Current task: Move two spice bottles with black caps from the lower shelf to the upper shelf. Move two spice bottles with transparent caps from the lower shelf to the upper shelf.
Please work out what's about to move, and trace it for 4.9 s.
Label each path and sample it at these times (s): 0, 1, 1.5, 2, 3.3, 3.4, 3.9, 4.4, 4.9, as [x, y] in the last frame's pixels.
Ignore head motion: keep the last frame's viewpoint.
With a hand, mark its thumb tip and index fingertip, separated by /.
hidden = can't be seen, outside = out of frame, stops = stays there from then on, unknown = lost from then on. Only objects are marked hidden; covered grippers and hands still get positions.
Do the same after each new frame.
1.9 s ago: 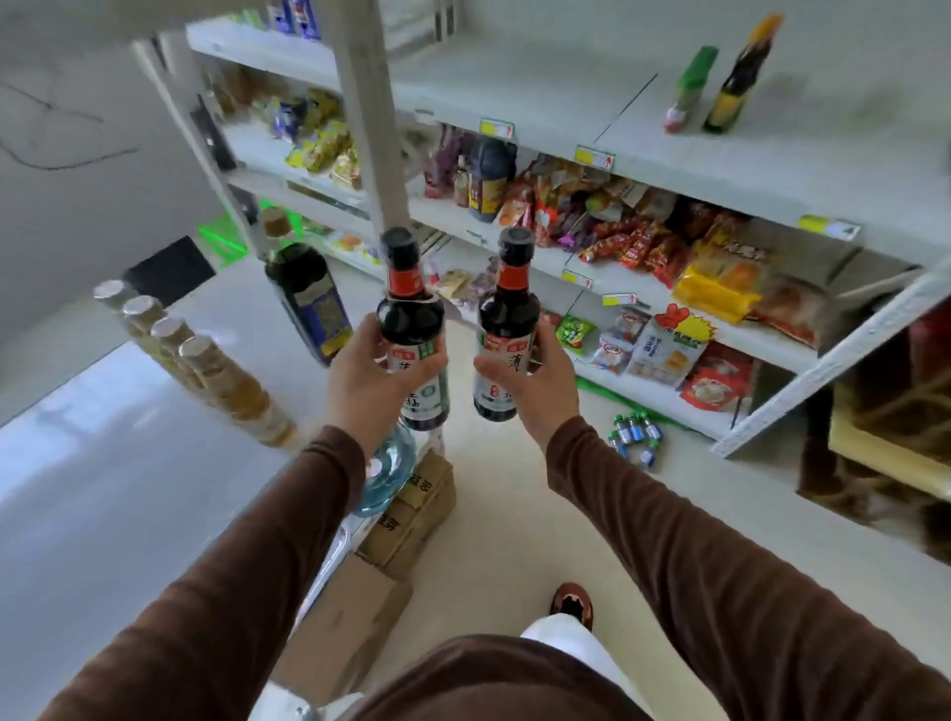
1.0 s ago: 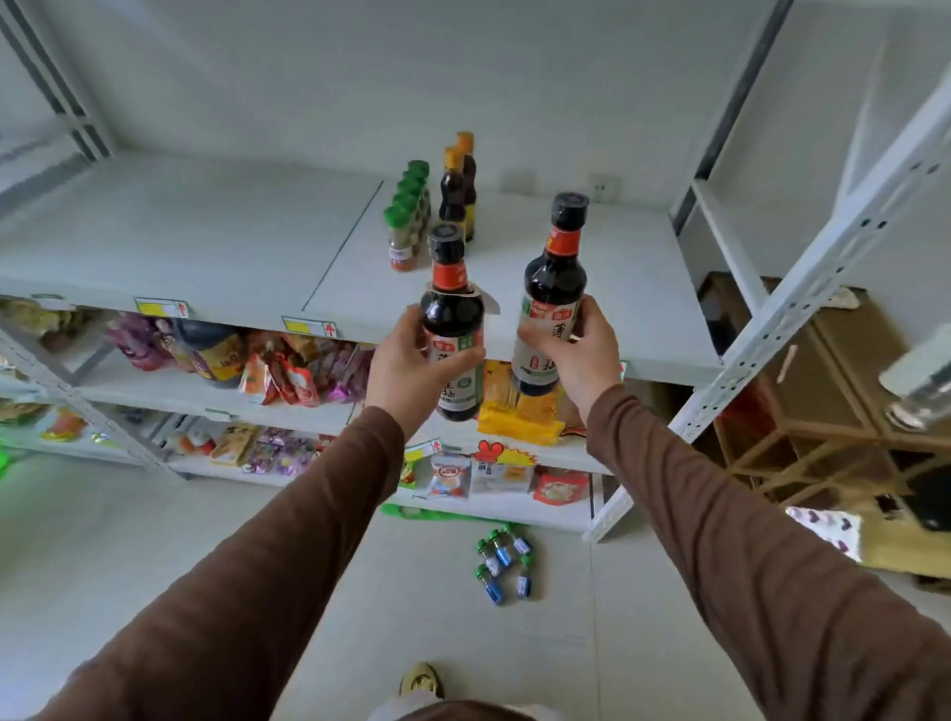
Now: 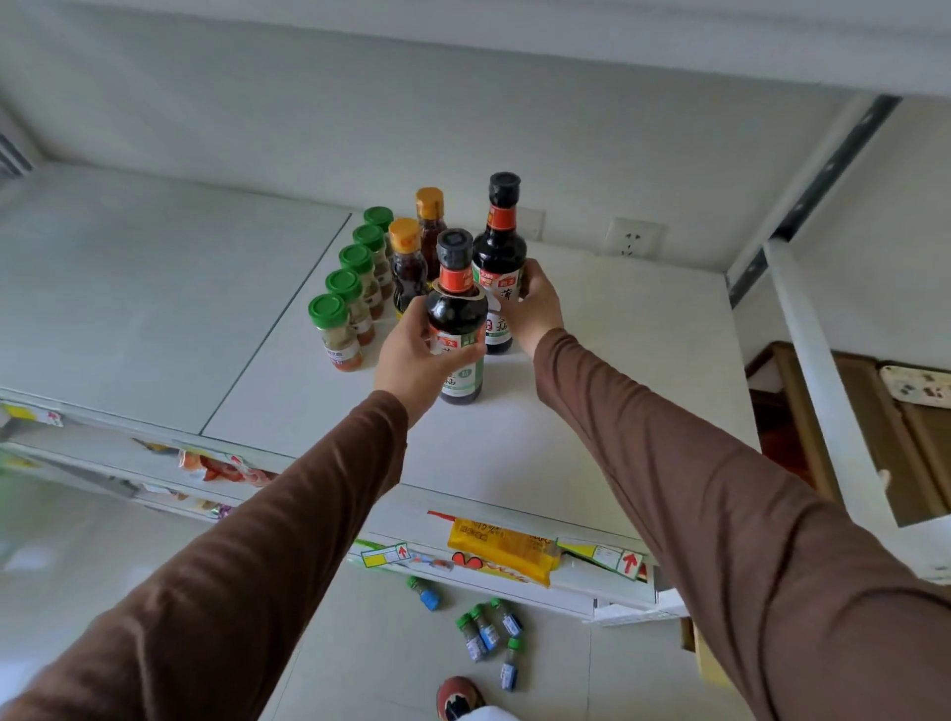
left hand: [485, 348]/[455, 311] [484, 366]/[441, 316] [311, 685]/[285, 575] outside unknown
right hand: [476, 288]/[500, 273] [519, 361]/[550, 323] [390, 694]/[423, 589] outside unknown

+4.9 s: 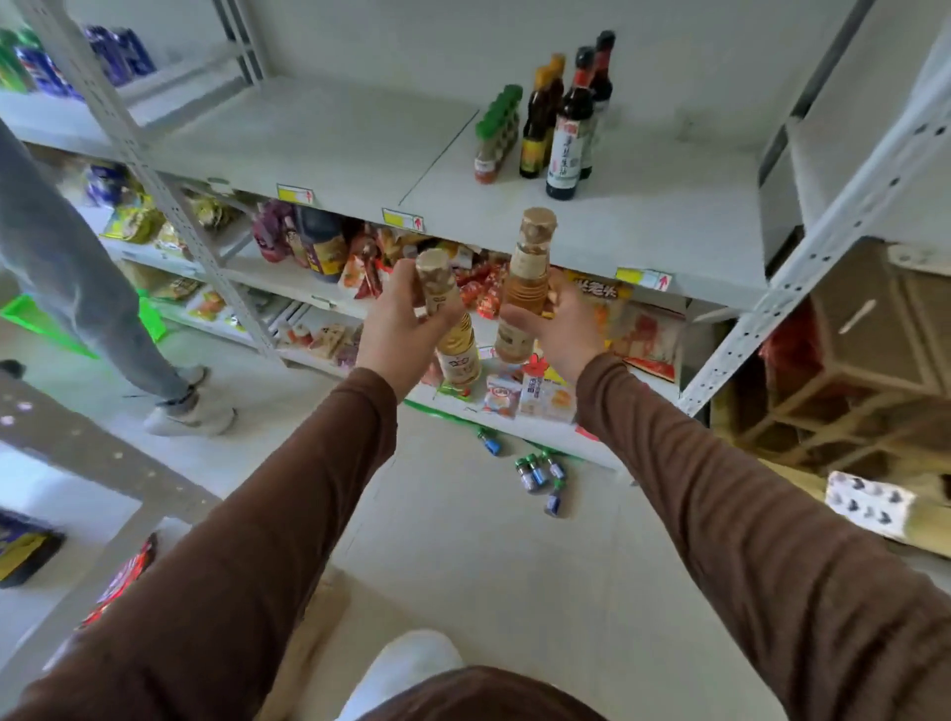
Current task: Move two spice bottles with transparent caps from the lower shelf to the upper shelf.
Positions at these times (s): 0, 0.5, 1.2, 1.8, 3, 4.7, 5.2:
small amber bottle with transparent cap: [525, 287] [634, 169] [649, 112] [643, 112] [647, 100] stops
small amber bottle with transparent cap: [449, 320] [577, 188] [624, 140] [625, 137] [634, 127] stops
left hand: [460, 301]/[437, 285] [598, 163]/[581, 148] [649, 112]/[629, 90] [649, 109]/[641, 96] [628, 162]/[609, 136] outside unknown
right hand: [496, 302]/[520, 276] [612, 180]/[638, 166] [636, 127]/[645, 109] [635, 122]/[638, 110] [644, 159]/[650, 144] outside outside

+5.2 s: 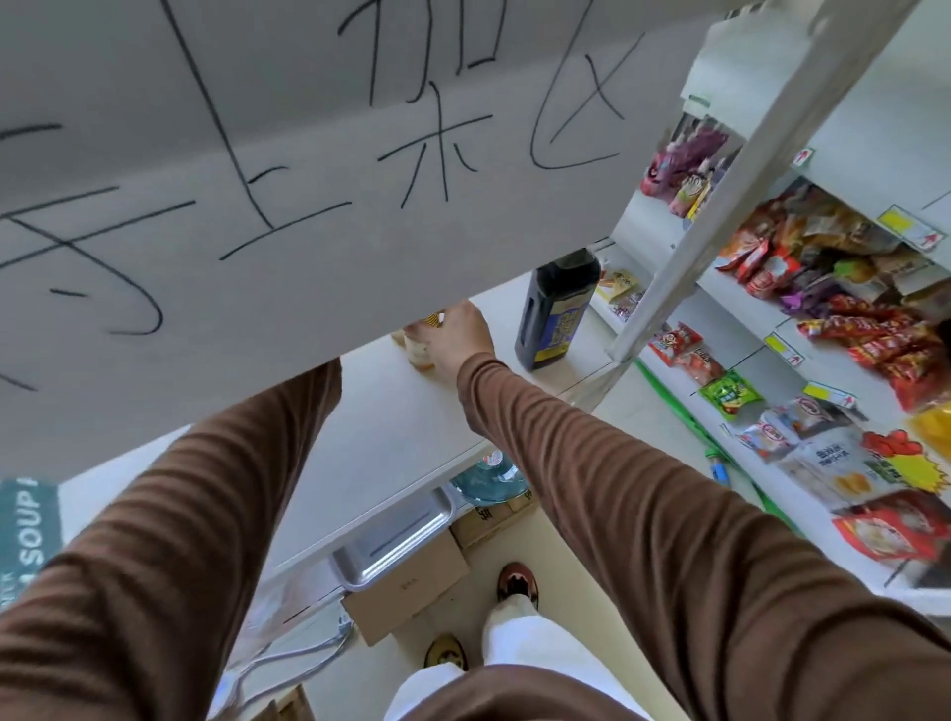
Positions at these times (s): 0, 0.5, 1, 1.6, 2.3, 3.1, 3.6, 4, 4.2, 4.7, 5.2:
small amber bottle with transparent cap: [421, 342] [497, 354] [787, 379] outside outside outside outside stops
small amber bottle with transparent cap: [400, 337] [438, 337] [744, 383] outside outside outside outside outside outside outside outside
right hand: [406, 324]/[424, 313] [474, 358]/[493, 342] [770, 368]/[790, 355] outside outside outside outside outside outside outside outside

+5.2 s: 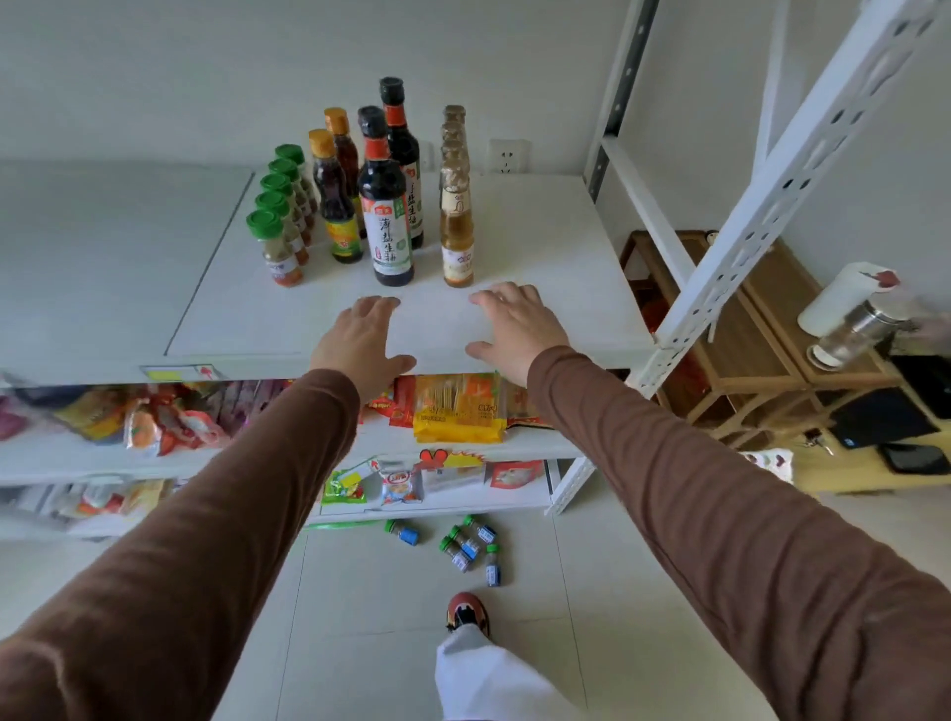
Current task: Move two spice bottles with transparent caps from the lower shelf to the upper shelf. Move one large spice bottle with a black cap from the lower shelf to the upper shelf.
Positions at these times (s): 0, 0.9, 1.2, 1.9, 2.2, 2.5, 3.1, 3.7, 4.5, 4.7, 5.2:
large dark bottle with blue label: hidden hidden hidden hidden hidden outside [426, 611] [524, 260] [529, 210] stops
left hand: [412, 357]/[393, 297] outside unknown
right hand: [469, 343]/[475, 296] outside outside unknown

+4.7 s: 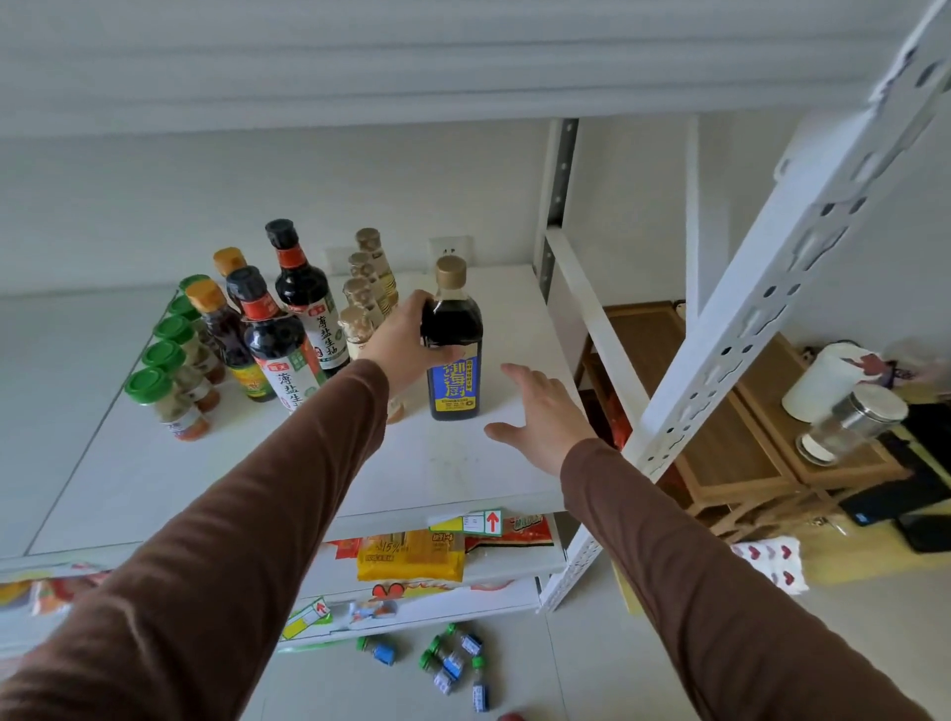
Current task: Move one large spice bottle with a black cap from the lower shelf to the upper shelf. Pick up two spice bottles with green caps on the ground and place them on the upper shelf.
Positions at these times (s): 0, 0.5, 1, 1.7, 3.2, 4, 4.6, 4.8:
green-capped spice jar with blue label: [376, 648] [376, 648] [376, 648] [376, 648] [381, 676] [129, 710] [30, 452] [15, 413]
green-capped spice jar with blue label: [464, 639] [464, 639] [464, 639] [464, 639] [457, 653] [254, 655] [109, 479] [65, 452]
left hand: [457, 353]/[437, 315] [441, 404]/[399, 343] [352, 625]/[349, 583] [407, 718]/[393, 676] [397, 677]/[385, 677] [206, 697]/[177, 677] [65, 448]/[68, 437] [63, 414]/[51, 399]
right hand: [490, 423]/[507, 362] [487, 443]/[501, 386] [437, 599]/[445, 570] [479, 693]/[486, 647] [467, 669]/[470, 647] [243, 705]/[272, 639] [94, 493]/[123, 474] [36, 471]/[80, 445]

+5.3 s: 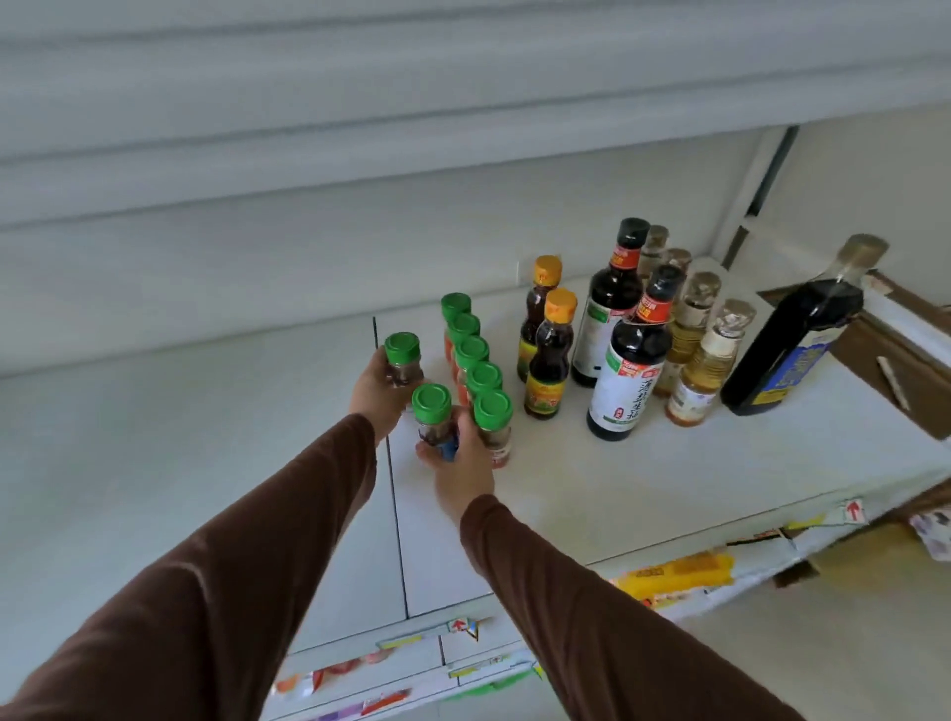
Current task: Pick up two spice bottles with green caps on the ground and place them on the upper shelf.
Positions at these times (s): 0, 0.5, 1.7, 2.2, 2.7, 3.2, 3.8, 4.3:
green-capped spice jar with blue label: [404, 366] [416, 327] [415, 319] [415, 319] [415, 319] [415, 319] hidden hidden
green-capped spice jar with blue label: [435, 421] [422, 373] [425, 362] [425, 360] [428, 358] [428, 358] hidden hidden
left hand: [422, 387]/[410, 362] [412, 355]/[422, 335] [435, 391]/[422, 363] [441, 391]/[418, 369] [441, 408]/[412, 381] [532, 530]/[505, 461] [723, 689]/[672, 606] outside/[692, 718]
right hand: [414, 449]/[431, 413] [408, 397]/[426, 363] [425, 457]/[443, 416] [435, 467]/[449, 424] [454, 500]/[457, 456] [569, 535]/[556, 471] [787, 651]/[764, 571] outside/[776, 665]

